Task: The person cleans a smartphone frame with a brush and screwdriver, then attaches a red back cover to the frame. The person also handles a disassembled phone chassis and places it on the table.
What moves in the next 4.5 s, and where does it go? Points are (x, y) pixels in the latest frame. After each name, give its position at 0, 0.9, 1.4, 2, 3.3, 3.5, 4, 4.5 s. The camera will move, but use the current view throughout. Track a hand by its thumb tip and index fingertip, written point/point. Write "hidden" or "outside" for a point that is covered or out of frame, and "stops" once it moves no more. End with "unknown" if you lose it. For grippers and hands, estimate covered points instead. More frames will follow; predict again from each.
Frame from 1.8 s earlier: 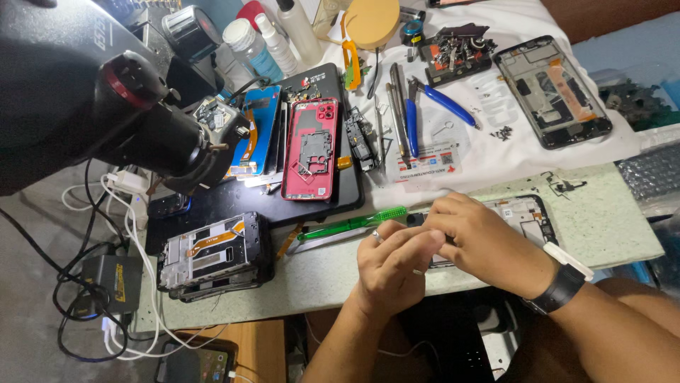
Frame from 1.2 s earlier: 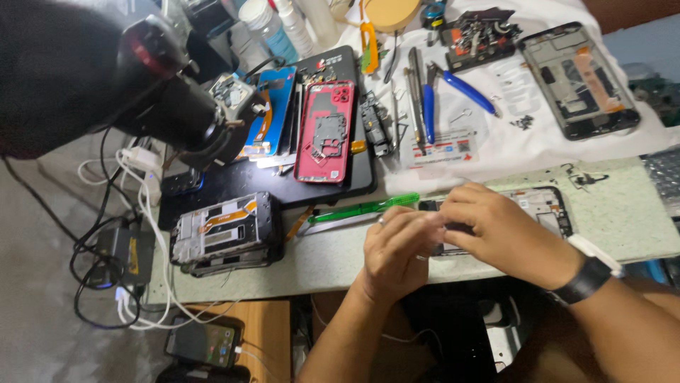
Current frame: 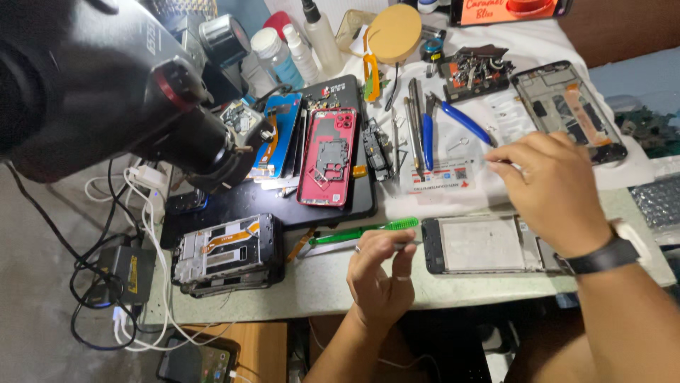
precision screwdriver with red cap: (397, 246) (401, 248) (386, 246) (392, 245) (410, 251) (415, 251) hidden hidden
left hand: (410, 245)/(387, 241) (409, 250)/(373, 243) (393, 252)/(347, 240) (400, 250)/(360, 240) (431, 251)/(397, 245) (431, 248)/(404, 242) (433, 248)/(416, 235) (439, 254)/(434, 242)
right hand: (493, 167)/(492, 162) (468, 174)/(471, 169) (446, 243)/(439, 248) (445, 241)/(437, 246) (441, 253)/(439, 246) (441, 253)/(441, 249) (459, 257)/(435, 250) (450, 258)/(443, 250)

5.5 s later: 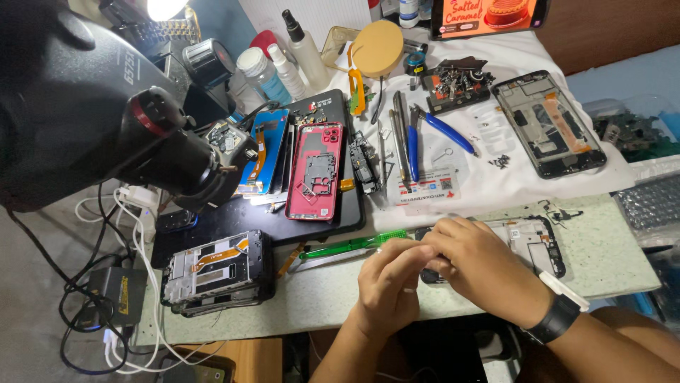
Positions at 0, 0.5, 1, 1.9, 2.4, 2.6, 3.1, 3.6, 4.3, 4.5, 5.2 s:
left hand: (426, 256)/(428, 242) (429, 249)/(423, 233) (428, 258)/(423, 243) (429, 263)/(435, 251) (427, 272)/(441, 258) (426, 267)/(437, 251) (425, 259)/(408, 247) (425, 258)/(409, 245) (397, 252)/(368, 235) (397, 256)/(362, 243) (405, 262)/(367, 254)
right hand: (432, 264)/(428, 252) (427, 265)/(430, 253) (428, 269)/(429, 254) (434, 271)/(423, 252) (452, 234)/(447, 224) (508, 162)/(506, 152) (467, 172)/(459, 165) (461, 173)/(465, 171) (473, 197)/(477, 196) (450, 234)/(459, 226) (441, 243)/(444, 227)

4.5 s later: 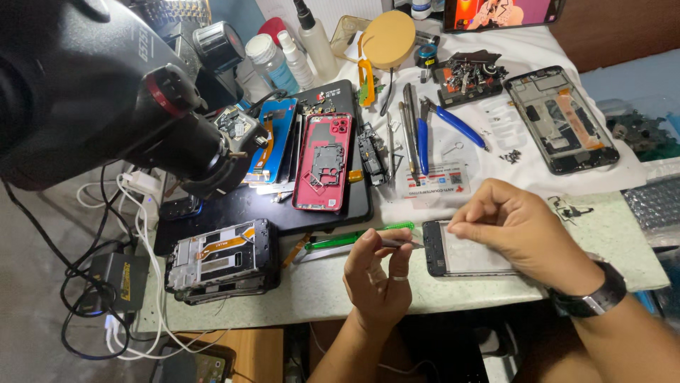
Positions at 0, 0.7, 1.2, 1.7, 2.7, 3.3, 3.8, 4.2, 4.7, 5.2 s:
precision screwdriver with red cap: (395, 243) (402, 248) (398, 250) (397, 254) (407, 251) (419, 272) (425, 264) (426, 266) (428, 269) (429, 272)
left hand: (406, 246)/(373, 232) (415, 253)/(378, 243) (408, 255)/(369, 250) (410, 256)/(368, 252) (419, 256)/(386, 251) (424, 271)/(409, 264) (425, 271)/(421, 261) (427, 274)/(424, 264) (425, 277)/(431, 265) (434, 283)/(438, 269)
right hand: (460, 227)/(469, 218) (450, 235)/(454, 219) (451, 238)/(450, 216) (452, 243)/(452, 212) (449, 245)/(449, 224) (457, 277)/(432, 248) (455, 282)/(430, 247) (453, 289)/(428, 250) (452, 294)/(422, 249) (437, 283)/(429, 254)

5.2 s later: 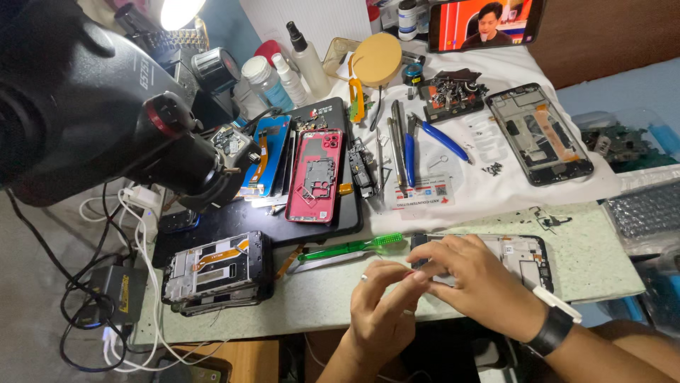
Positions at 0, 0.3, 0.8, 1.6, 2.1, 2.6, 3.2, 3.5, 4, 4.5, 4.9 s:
precision screwdriver with red cap: (412, 276) hidden hidden hidden hidden hidden hidden hidden (387, 267) (380, 275) (383, 275)
left hand: (418, 286)/(419, 272) (426, 286)/(413, 271) (415, 276)/(405, 261) (417, 266)/(412, 250) (420, 275)/(428, 255) (426, 269)/(418, 252) (418, 286)/(408, 263) (417, 287)/(411, 264) (396, 272)/(376, 250) (390, 278)/(361, 264) (395, 280)/(366, 265)
right hand: (424, 287)/(416, 259) (426, 285)/(414, 254) (418, 283)/(408, 251) (419, 286)/(405, 251) (421, 287)/(407, 245) (422, 288)/(406, 244) (432, 288)/(412, 247) (436, 291)/(424, 270) (438, 288)/(420, 278) stops

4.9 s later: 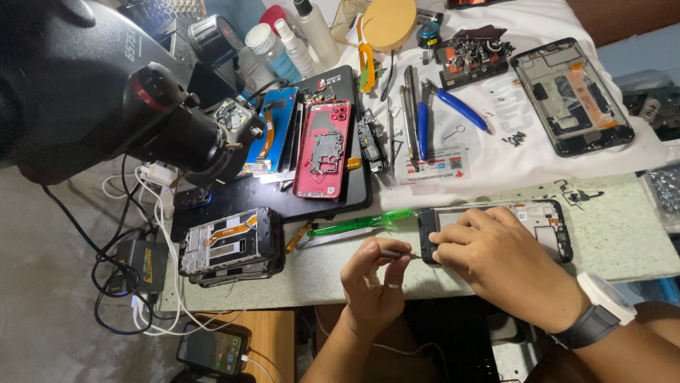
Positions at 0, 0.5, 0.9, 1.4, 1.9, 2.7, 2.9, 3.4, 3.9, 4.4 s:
precision screwdriver with red cap: (392, 254) (397, 258) (397, 259) (413, 255) (426, 250) hidden hidden hidden hidden hidden
left hand: (405, 259)/(373, 243) (410, 259)/(383, 250) (410, 260)/(381, 251) (423, 256)/(405, 245) (436, 259)/(439, 247) (433, 269)/(445, 259) (439, 260)/(424, 247) (428, 264)/(432, 253) (434, 266)/(442, 254) (436, 256)/(427, 244)
right hand: (453, 268)/(437, 258) (451, 268)/(438, 258) (454, 269)/(436, 258) (441, 270)/(430, 254) (435, 267)/(428, 246) (439, 272)/(426, 245) (432, 271)/(427, 245) (436, 268)/(430, 248) (446, 271)/(425, 243) (438, 272)/(430, 246)

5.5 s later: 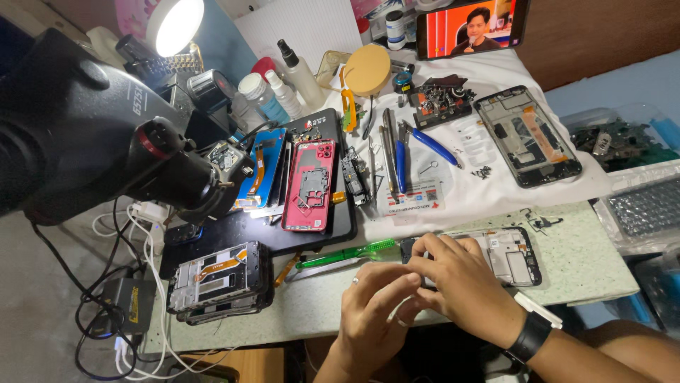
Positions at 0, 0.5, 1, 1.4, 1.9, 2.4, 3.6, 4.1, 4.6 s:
precision screwdriver with red cap: hidden hidden hidden hidden (355, 267) (375, 264) (350, 272) stops
left hand: (416, 303)/(409, 280) (409, 290)/(399, 266) (408, 295)/(408, 278) (401, 301)/(407, 285) (353, 265)/(317, 238) (377, 262)/(342, 233) (353, 275)/(304, 273) (350, 276)/(300, 271) (352, 271)/(305, 261)
right hand: (413, 293)/(412, 273) (412, 295)/(411, 273) (418, 297)/(410, 274) (418, 301)/(408, 277) (433, 243)/(429, 232) (439, 177)/(437, 173) (408, 249)/(399, 258) (402, 258)/(401, 266) (402, 261)/(409, 267)

